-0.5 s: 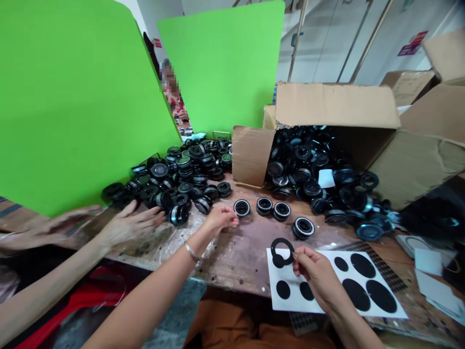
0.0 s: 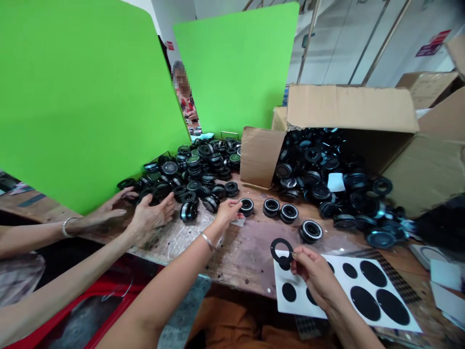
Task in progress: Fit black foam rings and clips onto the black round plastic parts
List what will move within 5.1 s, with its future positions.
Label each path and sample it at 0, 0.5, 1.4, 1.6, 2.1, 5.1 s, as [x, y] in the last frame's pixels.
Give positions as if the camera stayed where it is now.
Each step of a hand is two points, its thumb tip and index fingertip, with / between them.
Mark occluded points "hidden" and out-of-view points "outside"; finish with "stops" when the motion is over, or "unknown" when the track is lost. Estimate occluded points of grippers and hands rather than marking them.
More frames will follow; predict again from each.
black foam ring: [282, 251] [276, 249] [258, 251] [258, 251] [258, 252] [190, 215]
black round plastic part with silver rim: [246, 207] [249, 221] [257, 257] [257, 257] [257, 257] [191, 219]
right hand: [291, 252]/[295, 261] [285, 251]/[286, 253] [262, 253]/[260, 252] stops

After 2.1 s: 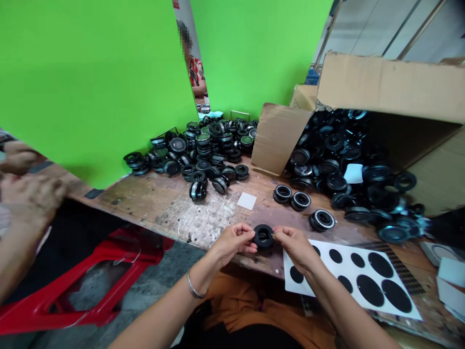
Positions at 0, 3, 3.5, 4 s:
black foam ring: [264, 235] [197, 194] stops
black round plastic part with silver rim: [264, 239] [197, 198] stops

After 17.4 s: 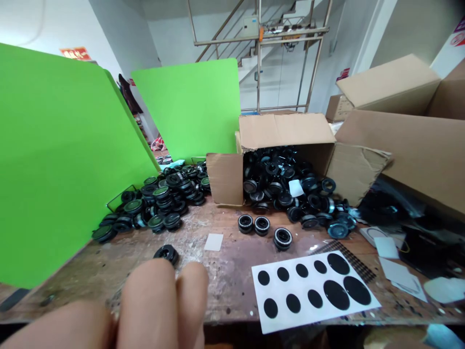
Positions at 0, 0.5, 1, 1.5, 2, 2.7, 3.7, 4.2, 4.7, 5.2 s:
black foam ring: [336, 295] [336, 295] [336, 295] [336, 295] [336, 295] [336, 295] [336, 295] [336, 295] [321, 290] [292, 283]
white backing sheet with black foam circles: [310, 285] [310, 285] [310, 285] [310, 285] [310, 278] [297, 275] [293, 275] [290, 279] [291, 279] [294, 286]
crumpled white tissue: hidden hidden [368, 302] outside outside hidden hidden hidden hidden hidden

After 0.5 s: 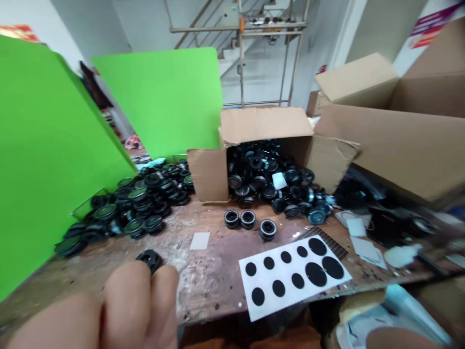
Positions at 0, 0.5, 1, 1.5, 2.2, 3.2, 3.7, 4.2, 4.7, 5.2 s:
black foam ring: [316, 274] [316, 274] [316, 274] [316, 274] [316, 274] [316, 274] [316, 274] [302, 277] [276, 274] [248, 254]
white backing sheet with black foam circles: [292, 270] [292, 270] [292, 270] [292, 267] [281, 266] [278, 266] [275, 270] [277, 270] [278, 277] [278, 277]
crumpled white tissue: hidden [341, 282] [402, 324] outside hidden hidden hidden hidden hidden hidden

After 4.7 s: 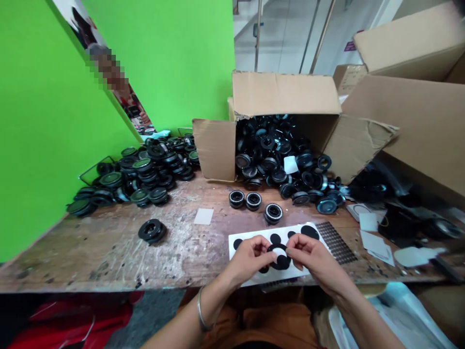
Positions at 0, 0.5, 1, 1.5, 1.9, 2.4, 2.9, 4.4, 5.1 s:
black foam ring: [279, 257] [243, 235] [249, 238] [223, 254] [197, 258] [199, 256] [201, 256] [209, 257] [144, 216]
black round plastic part with silver rim: [237, 200] [237, 200] [238, 200] [211, 249] [214, 256] [213, 256] [213, 257] [212, 261] [146, 220]
left hand: [280, 257]/[272, 252] [248, 235]/[246, 233] [237, 194]/[232, 194] [206, 244]/[206, 241] [201, 252]/[205, 248] [202, 251]/[204, 248] [203, 252]/[205, 249] [212, 259]/[210, 253] [154, 228]/[144, 226]
right hand: [286, 247]/[290, 248] [260, 233]/[265, 240] [266, 237]/[272, 246] [243, 247]/[243, 249] [219, 248]/[220, 248] [218, 246]/[219, 247] [219, 246]/[221, 249] [216, 273]/[212, 247] [309, 233]/[309, 235]

